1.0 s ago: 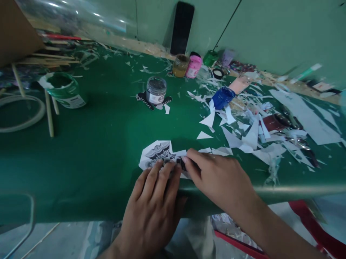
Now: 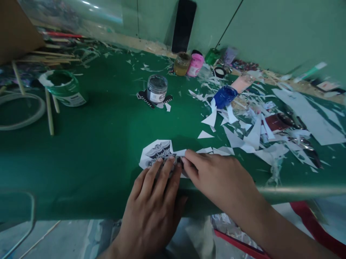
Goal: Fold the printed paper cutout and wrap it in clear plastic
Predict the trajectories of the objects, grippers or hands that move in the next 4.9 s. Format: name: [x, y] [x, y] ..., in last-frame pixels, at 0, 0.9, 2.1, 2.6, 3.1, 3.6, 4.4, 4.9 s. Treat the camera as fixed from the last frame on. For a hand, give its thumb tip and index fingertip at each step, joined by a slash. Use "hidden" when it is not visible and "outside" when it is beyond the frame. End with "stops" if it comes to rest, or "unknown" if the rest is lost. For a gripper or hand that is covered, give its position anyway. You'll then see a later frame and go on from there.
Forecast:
black-and-white printed paper cutout: [170, 159] [172, 159] [183, 175] [182, 175] [182, 175] [181, 175] [180, 171] [179, 170]
left hand: [181, 192]/[181, 169] [182, 192]/[182, 168] [181, 182]/[174, 176] [173, 180]/[184, 169] [173, 180]/[185, 165] [175, 181]/[180, 165] [176, 187]/[178, 167] [176, 186]/[178, 166]
right hand: [188, 161]/[192, 166] [192, 160]/[197, 166] [192, 157]/[194, 160] [189, 160]/[190, 163] [189, 162]/[190, 162] [197, 165]/[195, 162] [189, 160]/[188, 162] [190, 162]/[191, 166]

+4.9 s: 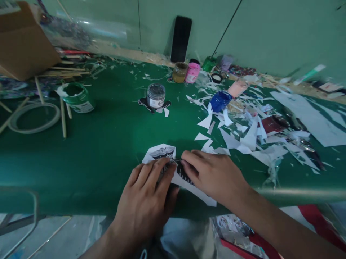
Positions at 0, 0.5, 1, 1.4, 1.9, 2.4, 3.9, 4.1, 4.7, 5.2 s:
black-and-white printed paper cutout: [176, 169] [177, 168] [174, 178] [161, 165] [162, 163] [162, 164] [165, 166] [166, 166] [167, 167] [161, 182]
left hand: [173, 184]/[175, 166] [172, 183]/[175, 165] [170, 177]/[171, 170] [154, 162]/[170, 169] [152, 163]/[168, 170] [152, 163]/[169, 170] [160, 176]/[171, 171] [160, 176]/[172, 171] [161, 175]/[173, 166] [161, 173]/[169, 162]
right hand: [186, 161]/[188, 166] [191, 163]/[192, 169] [197, 162]/[194, 162] [187, 165]/[185, 164] [182, 171]/[182, 173] [181, 172]/[182, 175] [189, 177]/[188, 178] [191, 178]/[191, 181] [200, 183]/[200, 182] [192, 189]/[185, 180]

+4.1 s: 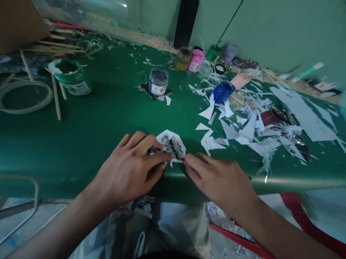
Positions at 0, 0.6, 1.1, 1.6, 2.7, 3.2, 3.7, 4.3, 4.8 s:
black-and-white printed paper cutout: [167, 153] [168, 153] [161, 168] [179, 172] [176, 170] [175, 170] [175, 170] [164, 170] [158, 170]
thin dark craft knife: hidden hidden hidden hidden [178, 145] hidden hidden [195, 145] [180, 152]
left hand: [161, 162]/[172, 158] [161, 162]/[173, 154] [162, 159]/[169, 149] [165, 162]/[168, 156] [165, 163]/[173, 154] [165, 162]/[173, 154] [165, 163]/[173, 154] [156, 162]/[174, 159] [147, 160]/[170, 159]
right hand: [191, 164]/[190, 168] [200, 169]/[199, 168] [192, 175]/[184, 166] [196, 149]/[192, 150] [183, 144]/[183, 150] [183, 147]/[183, 152] [189, 148]/[189, 155] [200, 148]/[200, 151] [187, 153]/[187, 160]

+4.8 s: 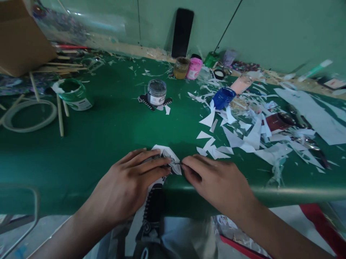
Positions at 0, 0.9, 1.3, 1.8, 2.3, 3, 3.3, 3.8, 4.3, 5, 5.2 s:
black-and-white printed paper cutout: [158, 184] [161, 168] [152, 164] [146, 162] [145, 162] [144, 161] [158, 162] [161, 184] stops
thin dark craft knife: [181, 164] [197, 165] [187, 169] hidden hidden hidden [195, 167] [177, 162] [173, 158] [172, 158] hidden
left hand: [147, 174]/[171, 172] [148, 169]/[170, 176] [145, 176]/[169, 180] [154, 176]/[166, 181] [153, 176]/[166, 180] [154, 174]/[167, 178] [155, 181]/[168, 170] [159, 180]/[166, 167] stops
right hand: [188, 166]/[190, 172] [201, 169]/[199, 168] [190, 173]/[188, 173] [182, 179]/[184, 184] [183, 182]/[183, 187] [191, 190]/[184, 183] [201, 172]/[200, 168] [181, 164]/[180, 163] [178, 157]/[175, 158] [177, 157]/[175, 159] [178, 157]/[177, 161]

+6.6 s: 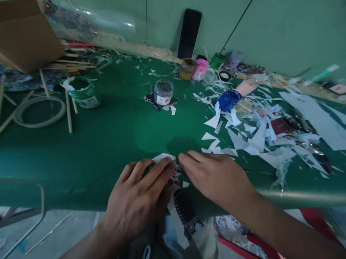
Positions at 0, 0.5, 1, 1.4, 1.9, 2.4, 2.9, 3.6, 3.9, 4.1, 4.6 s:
black-and-white printed paper cutout: [177, 191] [182, 191] [181, 186] [181, 186] [160, 177] [149, 163] [155, 155] [154, 155] [154, 155] [152, 153] [152, 149]
thin dark craft knife: [181, 161] [180, 164] [181, 164] [182, 166] [182, 171] [181, 177] [182, 179] [180, 179] hidden hidden hidden
left hand: [169, 182]/[176, 165] [172, 184]/[177, 167] [176, 188]/[179, 168] [176, 188]/[179, 169] [147, 172]/[171, 173] [150, 183]/[170, 176] [156, 183]/[173, 177] [157, 182]/[173, 178] [158, 182]/[173, 177] [159, 181]/[172, 171] [160, 173]/[168, 169]
right hand: [189, 163]/[184, 163] [192, 167]/[189, 171] [193, 169]/[191, 175] [191, 171]/[191, 178] [193, 165]/[195, 167] [186, 177]/[184, 177] [189, 180]/[190, 187] [188, 181]/[184, 183] [199, 183]/[200, 191] [191, 191]/[183, 179] [197, 177]/[195, 176]

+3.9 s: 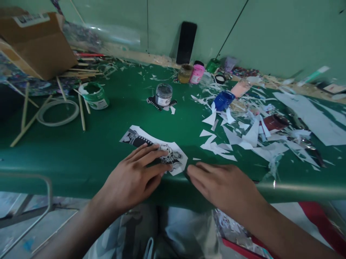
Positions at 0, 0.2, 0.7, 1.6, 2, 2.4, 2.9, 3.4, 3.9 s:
black-and-white printed paper cutout: [156, 148] [155, 147] [154, 143] [157, 142] [158, 143] [159, 143] [153, 142] [145, 145] [147, 146]
thin dark craft knife: hidden hidden hidden hidden hidden [191, 165] [183, 160] [175, 155] [175, 155]
left hand: [160, 171]/[173, 167] [160, 171]/[172, 163] [162, 163]/[169, 161] [155, 163]/[170, 167] [160, 167]/[168, 167] [158, 165]/[169, 166] [156, 159]/[165, 157] [159, 163]/[166, 157] [159, 162]/[165, 157]
right hand: [196, 172]/[197, 180] [189, 177]/[182, 169] [194, 166]/[192, 167] [181, 167]/[175, 169] [184, 167]/[179, 169] [196, 165]/[194, 168] [196, 171]/[194, 167] [180, 154]/[179, 157] [180, 157]/[180, 161]

